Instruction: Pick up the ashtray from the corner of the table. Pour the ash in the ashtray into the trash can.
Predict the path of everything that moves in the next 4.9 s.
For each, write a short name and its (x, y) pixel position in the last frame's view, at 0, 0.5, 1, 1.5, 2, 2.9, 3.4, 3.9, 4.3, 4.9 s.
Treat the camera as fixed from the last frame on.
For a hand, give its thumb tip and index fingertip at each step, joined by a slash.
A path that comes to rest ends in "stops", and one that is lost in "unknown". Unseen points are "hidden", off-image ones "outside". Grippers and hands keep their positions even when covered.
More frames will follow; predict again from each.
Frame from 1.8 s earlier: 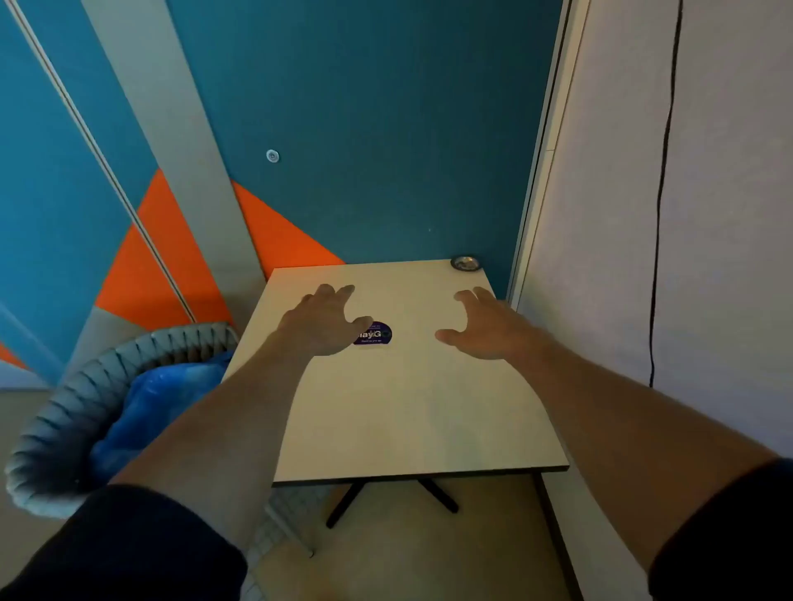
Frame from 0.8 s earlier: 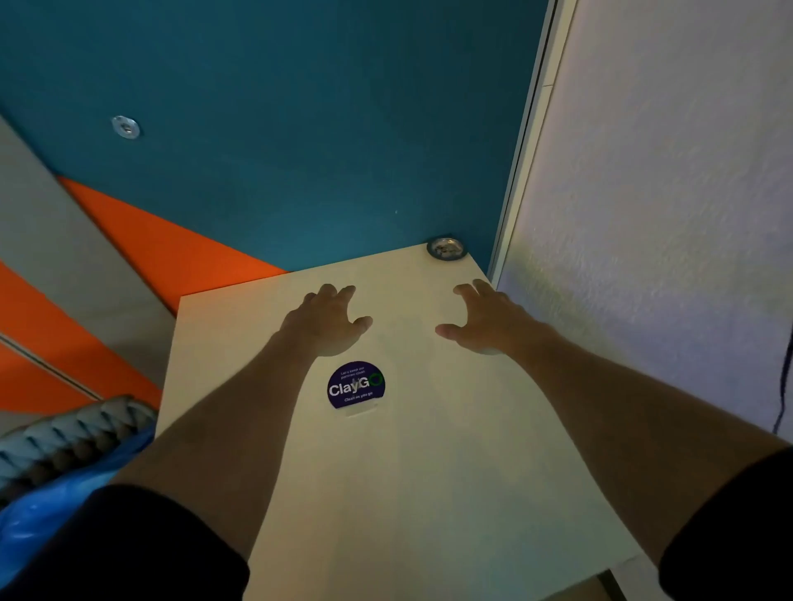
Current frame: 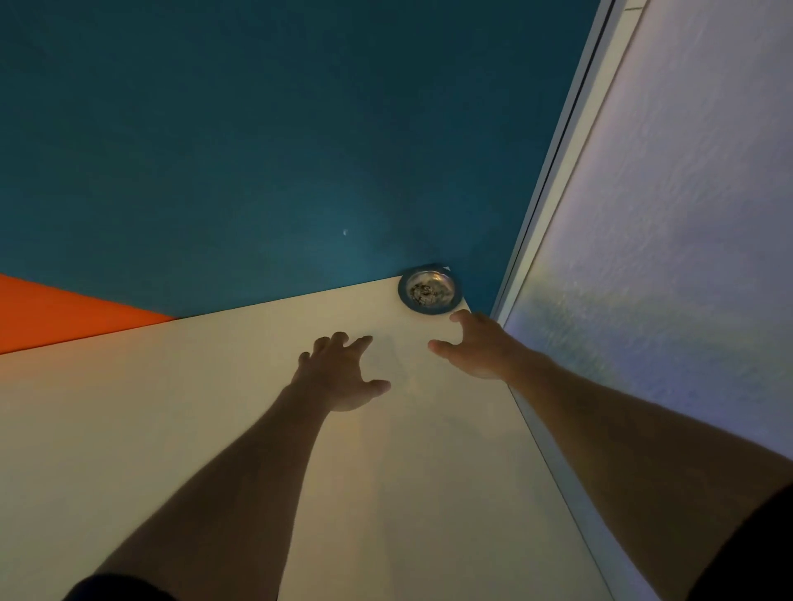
round metal ashtray: (430, 290) (430, 290) (430, 289) (437, 287) (432, 262) (267, 283) outside outside outside outside
left hand: (389, 381)/(367, 333) (400, 375)/(396, 316) (400, 376)/(396, 316) (400, 375)/(392, 313) (384, 275)/(388, 275) (210, 297)/(215, 296) outside outside outside outside
right hand: (427, 341)/(451, 313) (454, 302)/(456, 311) (454, 298)/(454, 299) (463, 295)/(462, 296) (460, 273)/(461, 272) (338, 280)/(329, 283) (47, 409)/(41, 411) outside outside outside

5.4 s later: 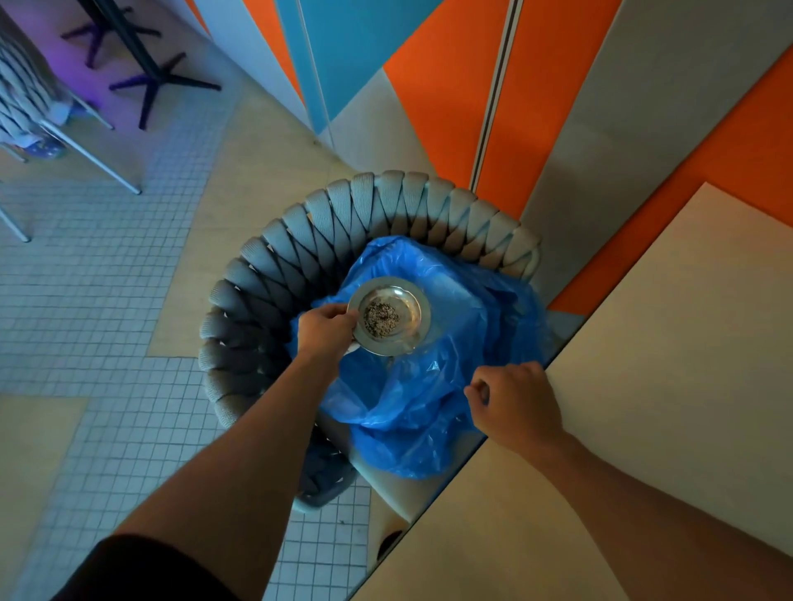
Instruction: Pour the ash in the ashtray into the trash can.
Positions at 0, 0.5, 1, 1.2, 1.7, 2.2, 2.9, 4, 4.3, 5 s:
left hand: (353, 312)/(360, 312) (352, 313)/(357, 313) (360, 303)/(361, 301) (362, 302)/(365, 299) (367, 302)/(370, 299) (372, 302)/(375, 298) (377, 310)/(380, 305) (386, 307)/(387, 310) (385, 310)/(389, 312) (386, 315)/(391, 316)

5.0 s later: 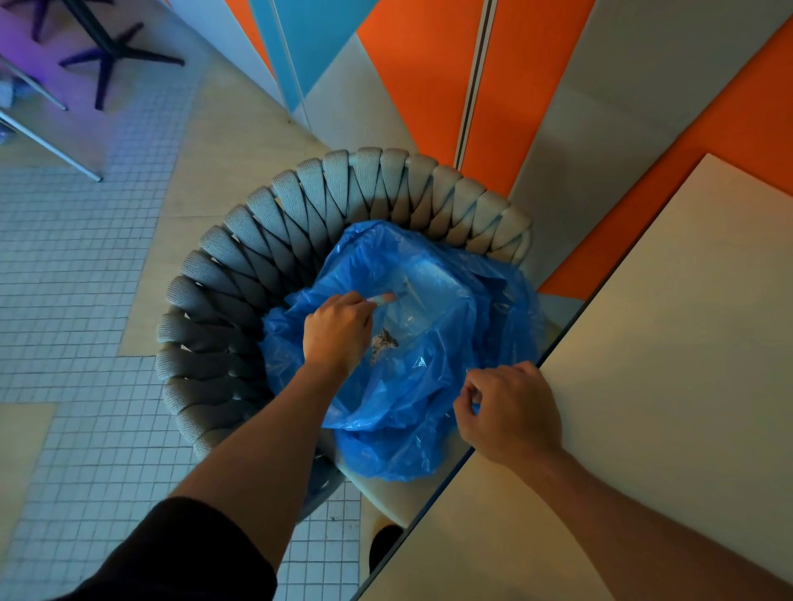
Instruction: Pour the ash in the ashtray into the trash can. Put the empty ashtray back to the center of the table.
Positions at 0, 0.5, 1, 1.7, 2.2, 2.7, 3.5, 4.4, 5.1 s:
round metal ashtray: (379, 302) (382, 306) (383, 317) (361, 310) (363, 309) (366, 305) (377, 309) (388, 315) (514, 398)
left hand: (365, 309)/(370, 311) (368, 313)/(371, 319) (368, 324)/(374, 329) (338, 309)/(342, 311) (338, 315)/(335, 317) (348, 308)/(352, 308) (359, 319)/(360, 321) (357, 328)/(355, 317) (464, 405)/(466, 382)
right hand: (459, 387)/(474, 401) (459, 388)/(474, 403) (460, 388)/(474, 403) (462, 388)/(475, 404) (461, 389)/(475, 405) (463, 387)/(475, 405) (463, 387)/(476, 402) (460, 384)/(470, 386) (567, 418)/(565, 417)

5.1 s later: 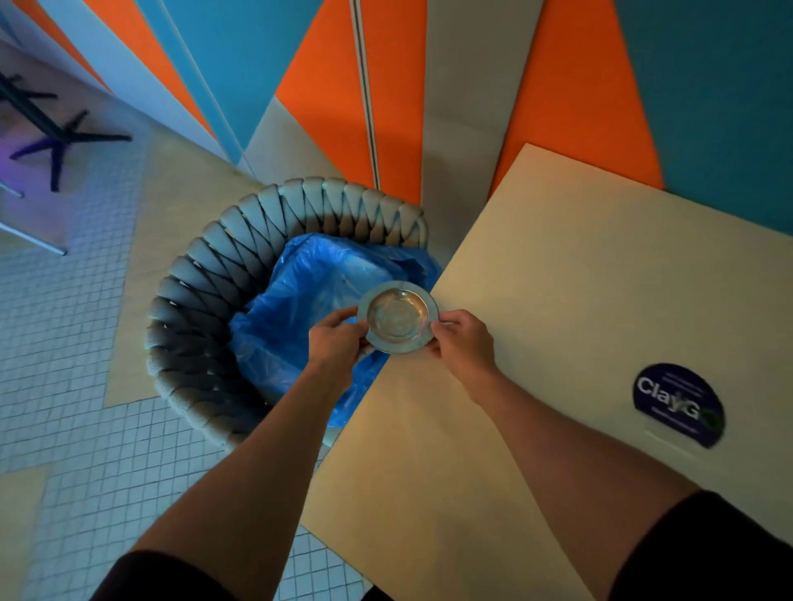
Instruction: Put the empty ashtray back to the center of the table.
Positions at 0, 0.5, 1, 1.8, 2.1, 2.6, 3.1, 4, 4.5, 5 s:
round metal ashtray: (398, 317) (522, 403) (625, 484) (662, 520) (662, 519) (663, 521) (657, 513) (665, 515) (664, 516) (668, 481)
left hand: (366, 328)/(365, 313) (484, 412)/(487, 389) (585, 484)/(585, 459) (641, 476)/(629, 464) (616, 500)/(618, 495) (638, 473)/(636, 474) (609, 499)/(612, 496) (620, 492)/(626, 492) (619, 494)/(625, 493) (620, 460)/(629, 456)
right hand: (434, 323)/(434, 323) (565, 427)/(567, 421) (675, 529)/(679, 523) (688, 579)/(690, 582) (713, 550)/(720, 548) (689, 568)/(688, 574) (707, 544)/(703, 532) (712, 559)/(713, 557) (713, 561)/(707, 555) (715, 521)/(714, 516)

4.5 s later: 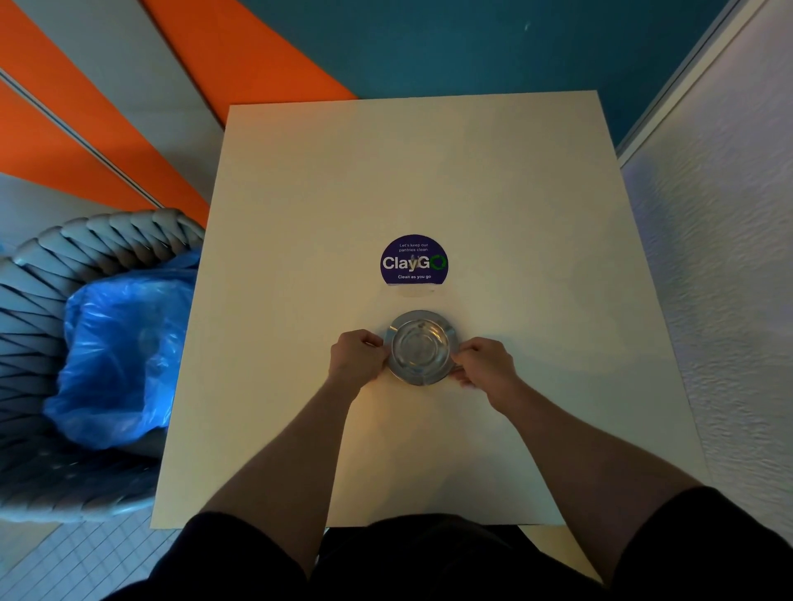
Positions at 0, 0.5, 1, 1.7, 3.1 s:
round metal ashtray: (421, 347) (418, 322) (413, 273) (414, 261) (415, 262)
left hand: (387, 350)/(386, 348) (382, 327)/(382, 321) (381, 276)/(382, 270) (378, 261)/(380, 257) (373, 262)/(366, 243)
right hand: (455, 356)/(452, 354) (451, 329)/(448, 327) (447, 281)/(443, 276) (449, 259)/(445, 261) (458, 260)/(456, 259)

